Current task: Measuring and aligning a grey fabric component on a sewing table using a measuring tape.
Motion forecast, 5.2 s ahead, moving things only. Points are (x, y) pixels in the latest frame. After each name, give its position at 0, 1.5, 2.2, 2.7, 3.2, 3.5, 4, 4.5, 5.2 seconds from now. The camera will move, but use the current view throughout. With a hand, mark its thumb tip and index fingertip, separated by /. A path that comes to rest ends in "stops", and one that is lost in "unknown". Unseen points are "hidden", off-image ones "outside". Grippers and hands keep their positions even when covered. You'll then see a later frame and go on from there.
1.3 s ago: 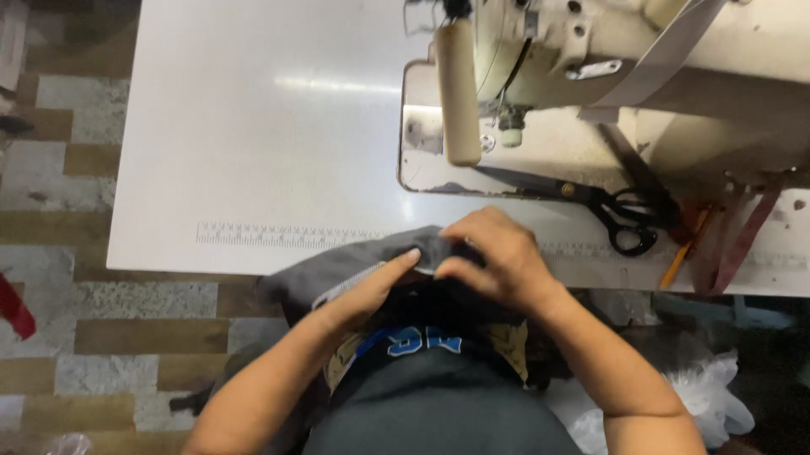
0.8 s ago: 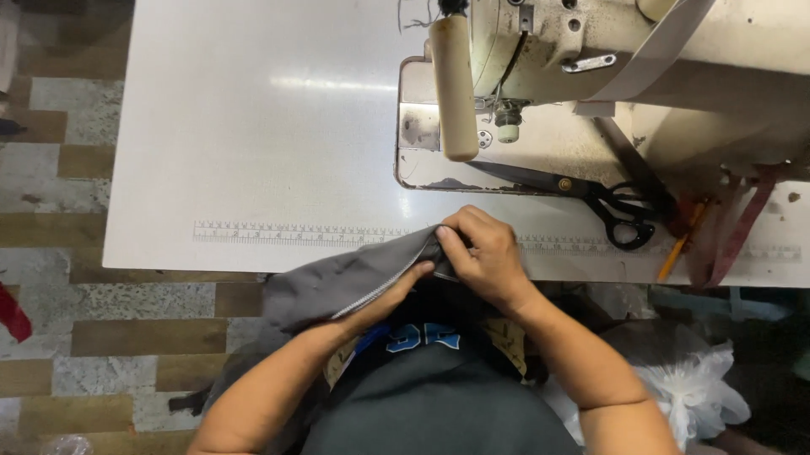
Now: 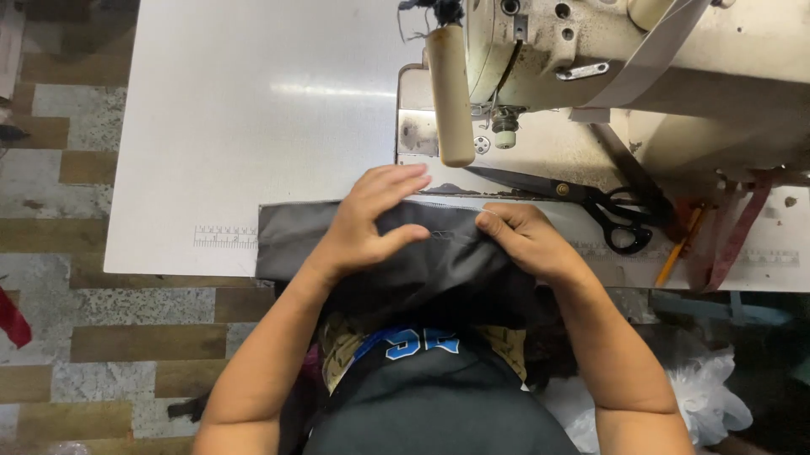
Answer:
grey fabric piece: (415, 259) (393, 246) (411, 262) (420, 267) (421, 268) (414, 268) (414, 271) (396, 257) (423, 270)
left hand: (432, 238)/(430, 180) (376, 185)/(391, 162) (423, 233)/(419, 233) (430, 258)/(414, 256) (423, 256)/(407, 254) (407, 245)/(394, 249) (411, 253)/(398, 254) (369, 211)/(376, 197) (420, 230)/(414, 188)
right hand: (483, 210)/(484, 238) (467, 215)/(469, 215) (478, 253)/(474, 259) (434, 238)/(437, 238) (452, 237)/(451, 247) (455, 239)/(450, 232) (446, 241)/(445, 248) (443, 279)/(445, 236) (446, 240)/(443, 238)

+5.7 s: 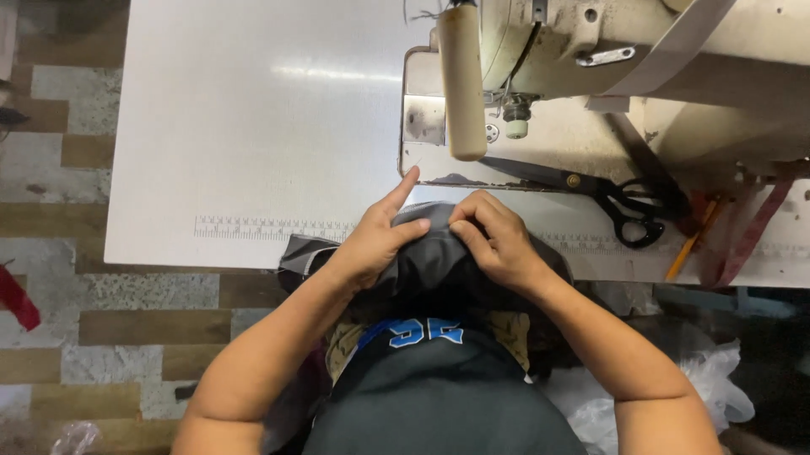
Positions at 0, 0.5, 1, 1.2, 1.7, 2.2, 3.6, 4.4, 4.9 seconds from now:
left hand: (422, 220)/(411, 171) (416, 220)/(408, 174) (414, 218)/(398, 174) (429, 222)/(408, 165) (432, 239)/(411, 172) (425, 229)/(418, 175) (423, 243)/(417, 183) (423, 241)/(423, 185) (412, 236)/(414, 187)
right hand: (453, 220)/(452, 223) (444, 235)/(451, 235) (442, 238)/(447, 240) (445, 234)/(454, 242) (438, 230)/(435, 218) (442, 245)/(441, 222) (464, 250)/(466, 252) (483, 220)/(492, 219) (482, 224)/(484, 229)

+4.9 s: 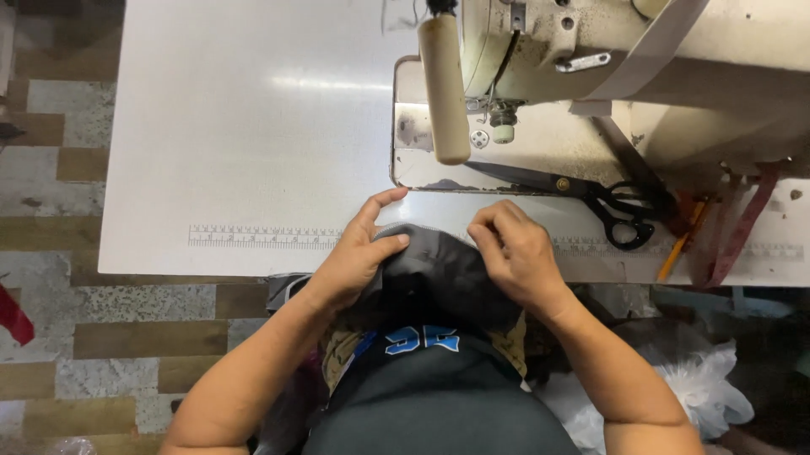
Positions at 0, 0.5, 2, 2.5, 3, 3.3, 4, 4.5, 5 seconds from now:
grey fabric piece: (428, 272) (422, 276) (386, 253) (386, 254) (385, 255) (385, 247) (381, 250) (376, 253) (385, 248)
left hand: (405, 238)/(406, 191) (418, 260)/(415, 201) (445, 240)/(412, 245) (435, 246)/(400, 253) (432, 246)/(400, 265) (417, 239)/(400, 266) (416, 245)/(400, 269) (433, 250)/(403, 230) (449, 233)/(426, 228)
right hand: (473, 226)/(474, 230) (445, 244)/(439, 243) (444, 236)/(446, 240) (460, 230)/(466, 239) (447, 235)/(447, 235) (457, 237)/(455, 239) (436, 234)/(443, 234) (424, 252)/(424, 237) (442, 216)/(436, 218)

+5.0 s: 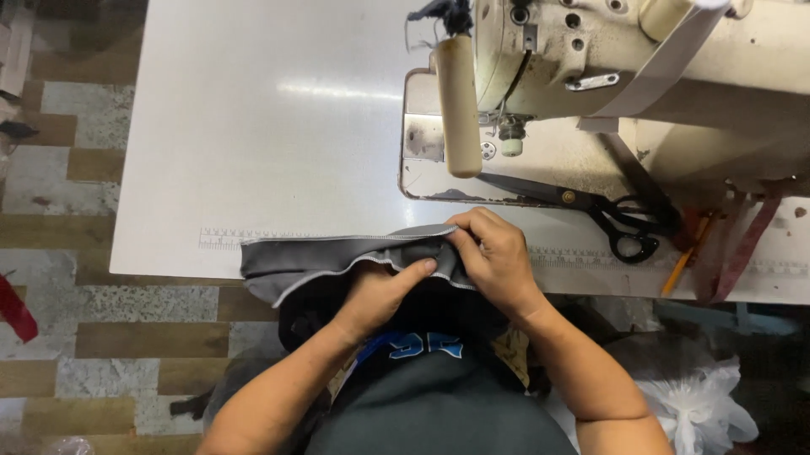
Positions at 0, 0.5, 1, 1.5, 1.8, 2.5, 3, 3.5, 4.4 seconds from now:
grey fabric piece: (392, 257) (422, 276) (425, 268) (423, 269) (397, 266) (491, 263) (432, 282) (415, 253) (382, 260)
left hand: (457, 244)/(433, 238) (432, 244)/(423, 228) (442, 220)/(448, 215) (434, 216)/(440, 211) (384, 199)/(390, 193) (476, 233)/(476, 199) (467, 233)/(466, 227) (471, 247)/(459, 250) (447, 226)/(451, 242)
right hand: (450, 227)/(444, 229) (473, 230)/(454, 235) (472, 232)/(474, 227) (465, 235)/(466, 239) (488, 233)/(489, 233) (570, 213)/(572, 210) (489, 250)/(482, 254) (461, 258)/(469, 227) (458, 258)/(464, 249)

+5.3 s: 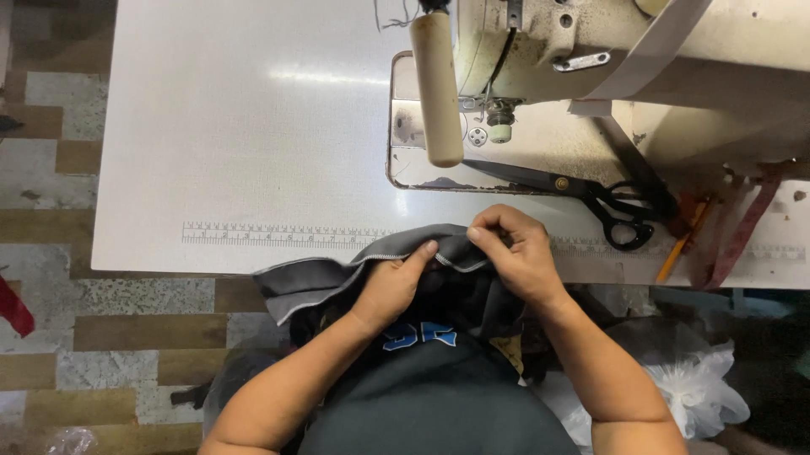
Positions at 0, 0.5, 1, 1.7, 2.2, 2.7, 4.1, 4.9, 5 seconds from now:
grey fabric piece: (399, 253) (412, 252) (401, 243) (406, 247) (414, 266) (421, 262) (424, 261) (401, 251) (401, 251)
left hand: (452, 227)/(441, 249) (419, 222)/(418, 232) (436, 235)/(431, 236) (432, 236)/(424, 232) (395, 247)/(423, 211) (445, 218)/(449, 220) (426, 227)/(418, 216) (436, 272)/(436, 273) (443, 263)/(441, 275)
right hand: (471, 227)/(470, 231) (491, 229)/(491, 233) (446, 231)/(453, 237) (495, 205)/(502, 207) (479, 208)/(464, 223) (476, 204)/(480, 198) (450, 211)/(447, 208) (463, 219)/(456, 215) (464, 220)/(457, 214)

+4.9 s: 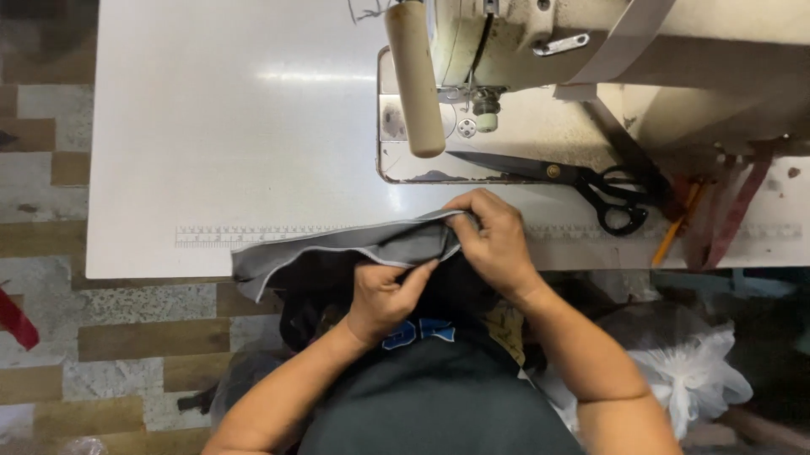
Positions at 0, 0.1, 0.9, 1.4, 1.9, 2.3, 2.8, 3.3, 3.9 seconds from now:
grey fabric piece: (392, 248) (392, 248) (411, 240) (418, 253) (416, 249) (416, 249) (423, 251) (425, 251) (412, 252)
left hand: (428, 267)/(428, 269) (434, 258)/(434, 270) (348, 246)/(352, 225) (415, 213)/(422, 226) (414, 219)/(417, 227) (414, 221)/(419, 229) (414, 213)/(411, 236) (416, 222)/(413, 243) (428, 218)/(407, 217)
right hand: (453, 213)/(445, 209) (454, 214)/(446, 209) (632, 223)/(619, 246) (442, 218)/(434, 214) (437, 205)/(439, 207) (424, 210)/(426, 202) (470, 193)/(481, 196) (438, 218)/(442, 222) (416, 254)/(427, 217)

